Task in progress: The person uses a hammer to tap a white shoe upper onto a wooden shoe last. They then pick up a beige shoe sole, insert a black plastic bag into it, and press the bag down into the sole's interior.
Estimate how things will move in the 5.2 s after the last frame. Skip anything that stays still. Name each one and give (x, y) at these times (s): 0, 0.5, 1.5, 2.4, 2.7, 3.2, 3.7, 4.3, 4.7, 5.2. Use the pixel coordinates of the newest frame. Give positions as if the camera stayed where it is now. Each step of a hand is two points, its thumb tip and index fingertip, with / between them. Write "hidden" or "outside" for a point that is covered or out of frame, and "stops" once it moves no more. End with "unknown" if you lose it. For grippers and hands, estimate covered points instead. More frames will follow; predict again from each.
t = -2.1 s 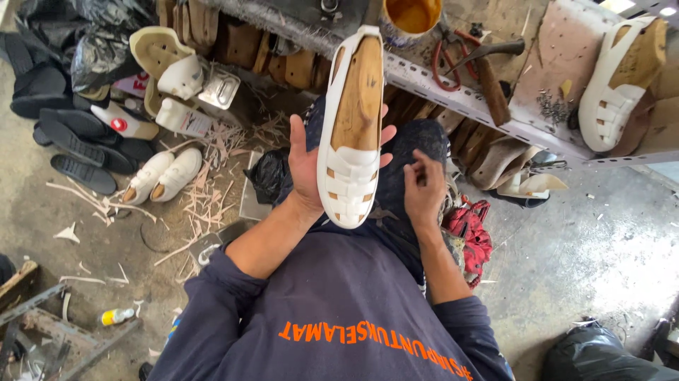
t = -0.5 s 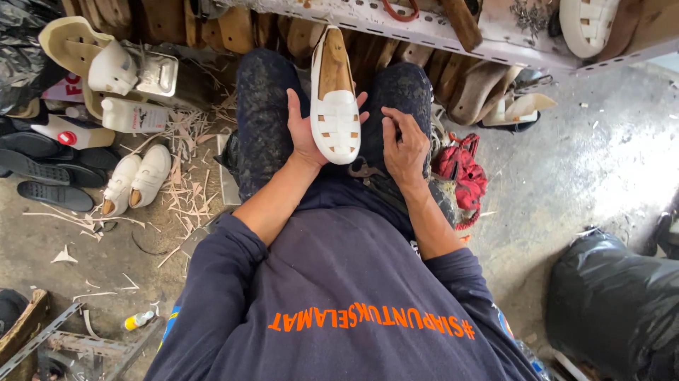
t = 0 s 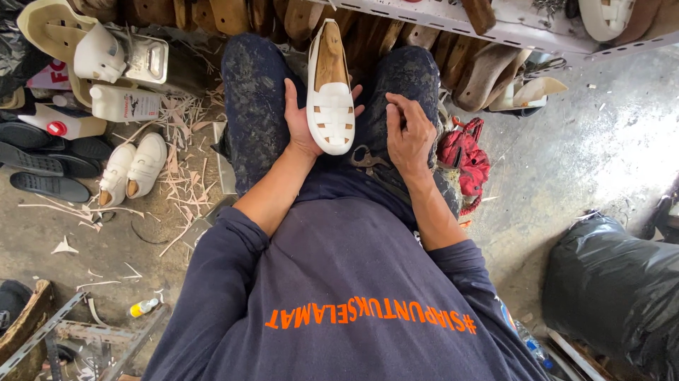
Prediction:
white shoe on wooden last: (330, 89) (323, 84) (327, 103) (438, 139) (412, 179) (503, 250) (503, 250) (387, 166) (418, 91) outside
white shoe on wooden last: (606, 16) (606, 16) (606, 16) (606, 16) outside (647, 25) (369, 150) (523, 28) outside outside
left hand: (283, 81)/(337, 73) (287, 81)/(340, 72) (331, 151)/(341, 104) (325, 146)/(353, 122) (339, 159)/(351, 144) (341, 109)/(345, 82) (351, 142)/(381, 147) (378, 173)/(372, 101) (390, 131)/(368, 67) outside
right hand: (395, 102)/(389, 92) (391, 104)/(389, 94) (388, 102)/(384, 93) (547, 18)/(568, 1) outside (639, 3)/outside unknown

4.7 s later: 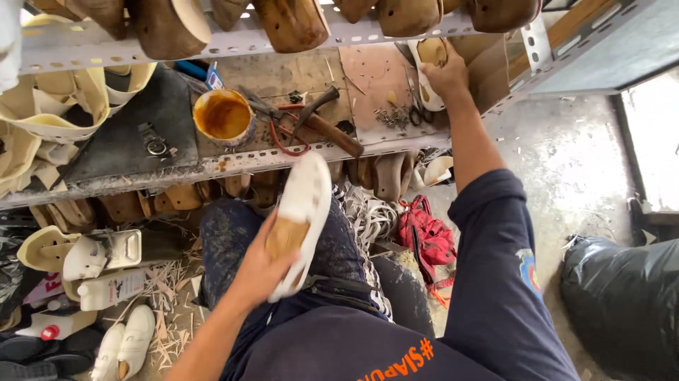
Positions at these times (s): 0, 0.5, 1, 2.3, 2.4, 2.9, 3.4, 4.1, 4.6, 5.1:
white shoe on wooden last: (298, 224) (389, 79) (388, 70) (388, 70) (388, 70) (388, 70) (388, 70) hidden hidden hidden
white shoe on wooden last: (431, 70) (435, 88) (435, 88) (435, 88) (435, 88) (435, 88) (435, 88) (435, 88) (435, 88) hidden
white shoe upper with beige lining: (62, 254) (62, 254) (62, 254) (62, 254) (62, 254) (47, 255) (132, 323) outside (217, 364) (232, 348)
left hand: (302, 253)/(276, 210) (398, 42)/(390, 63) (350, 159)/(349, 145) (189, 310)/(193, 305) (179, 311)/(183, 307) (97, 242)/(87, 240) (69, 325)/(103, 297) (262, 302)/(257, 283) (293, 313)/(275, 322) (281, 318)/(267, 328)
right hand: (423, 65)/(445, 39) (397, 224)/(399, 207) (339, 215)/(334, 199) (281, 241)/(272, 223) (279, 240)/(275, 223) (279, 226)/(275, 219) (220, 244)/(208, 239) (289, 290)/(282, 255) (277, 314)/(271, 303) (284, 298)/(280, 290)

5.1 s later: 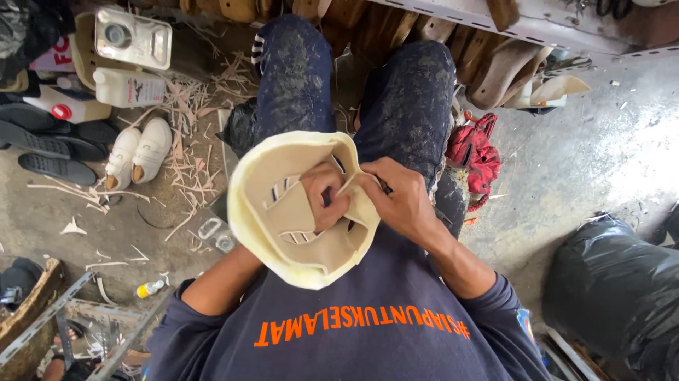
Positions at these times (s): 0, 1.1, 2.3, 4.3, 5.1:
white shoe upper with beige lining: (303, 208) (309, 170) (290, 157) (303, 242) (323, 176)
left hand: (349, 195)/(332, 199) (359, 201)/(344, 208) (349, 203)/(343, 206) (327, 190)/(319, 198) (207, 131)/(201, 126)
right hand: (360, 176)/(356, 165) (365, 199)/(358, 191) (388, 181)/(379, 170) (371, 191)/(369, 186) (422, 147)/(421, 143)

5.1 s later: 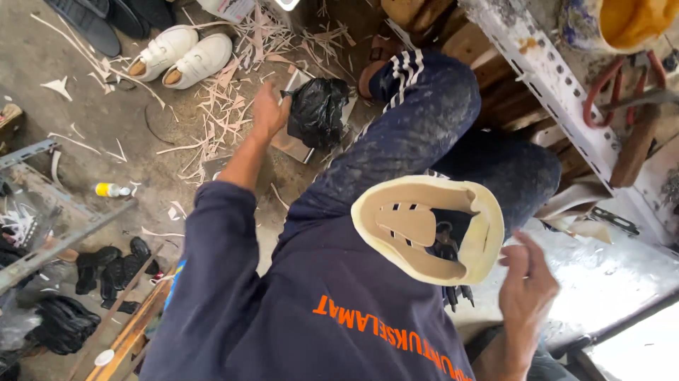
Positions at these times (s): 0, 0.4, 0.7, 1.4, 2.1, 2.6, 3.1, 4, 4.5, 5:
rectangular metal tin: (301, 125) (304, 125) (314, 130) (274, 95) (426, 162) stops
small black plastic bag: (317, 111) (323, 118) (336, 120) (338, 97) (537, 209) (565, 200) (539, 157) (552, 165) (541, 172) (574, 189)
stack of cream heel stiffeners: hidden hidden hidden hidden hidden (534, 246) (534, 239) (513, 229) (517, 231) (550, 246)
single cream heel stiffener: hidden hidden hidden hidden hidden hidden hidden hidden (553, 197) outside
left hand: (290, 92)/(280, 79) (299, 114)/(281, 94) (319, 118)/(304, 98) (266, 66)/(293, 13) (464, 285)/(533, 255) (499, 221)/(489, 204) (491, 146)/(464, 107) (497, 169)/(486, 169) (487, 183)/(479, 177) (501, 213)/(483, 202)
right hand: (520, 248)/(511, 237) (526, 221)/(534, 206) (522, 207)/(532, 194) (526, 218)/(530, 210) (577, 240)/(559, 234) (656, 224)/(632, 202) (514, 245)/(504, 246) (510, 223)/(503, 223) (592, 214)/(590, 209) outside

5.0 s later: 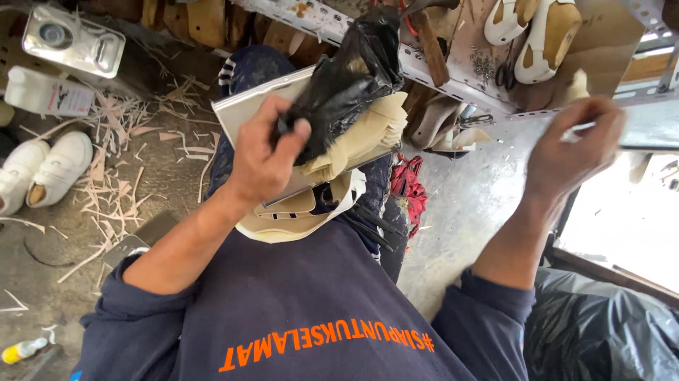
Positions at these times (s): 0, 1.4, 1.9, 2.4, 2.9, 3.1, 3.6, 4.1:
white shoe upper with beige lining: (300, 217) (300, 217) (267, 188) (269, 171) (249, 231) (252, 250) (266, 237) (293, 231)
rectangular metal tin: (271, 127) (195, 128) (156, 155) (188, 136) stops
small black plastic bag: (348, 83) (281, 119) (171, 118) (195, 109) stops
single cream heel stiffener: (576, 90) (382, 190) (382, 190) (382, 190) (382, 190) (382, 190) (382, 190) (374, 192)
left hand: (305, 127)/(299, 130) (152, 137)/(162, 129) (135, 169)/(138, 177) (170, 155)/(184, 158) (312, 198)/(292, 198) (313, 203)/(303, 195) (325, 204)/(317, 193) (300, 205)/(282, 184)
right hand: (586, 106)/(580, 105) (308, 190)/(339, 138) (321, 175)/(325, 167) (341, 159)/(338, 141) (306, 195)/(308, 174) (337, 200)/(341, 179) (330, 196)/(335, 200) (382, 197)/(384, 195)

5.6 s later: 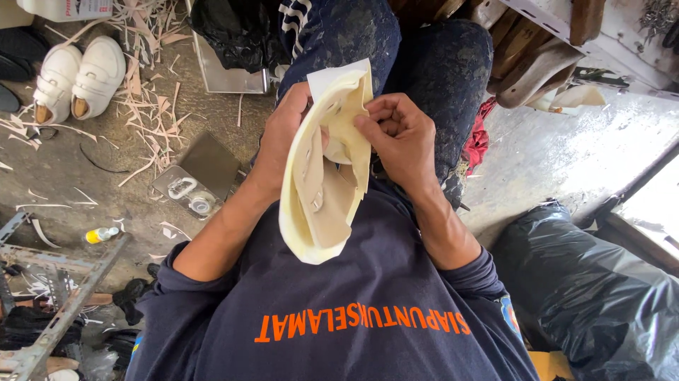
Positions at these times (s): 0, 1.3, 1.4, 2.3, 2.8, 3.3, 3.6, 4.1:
white shoe upper with beige lining: (325, 162) (306, 215) (353, 194) (301, 213) (319, 222) (307, 229) (310, 255) (320, 235)
single cream heel stiffener: (352, 138) (347, 173) (349, 176) (368, 197) (374, 205) (374, 213) (373, 216) (372, 186)
left hand: (326, 120)/(326, 94) (341, 160)/(344, 128) (335, 164)/(348, 132) (361, 173)/(353, 176) (370, 183)/(358, 171) (381, 186)/(369, 182) (373, 196)/(365, 191) (386, 192)/(334, 163)
right hand: (360, 116)/(371, 106) (340, 159)/(357, 107) (335, 165)/(353, 101) (383, 174)/(396, 173) (383, 176)/(392, 161) (386, 170)/(395, 157) (394, 205)/(376, 167) (380, 177)/(383, 174)

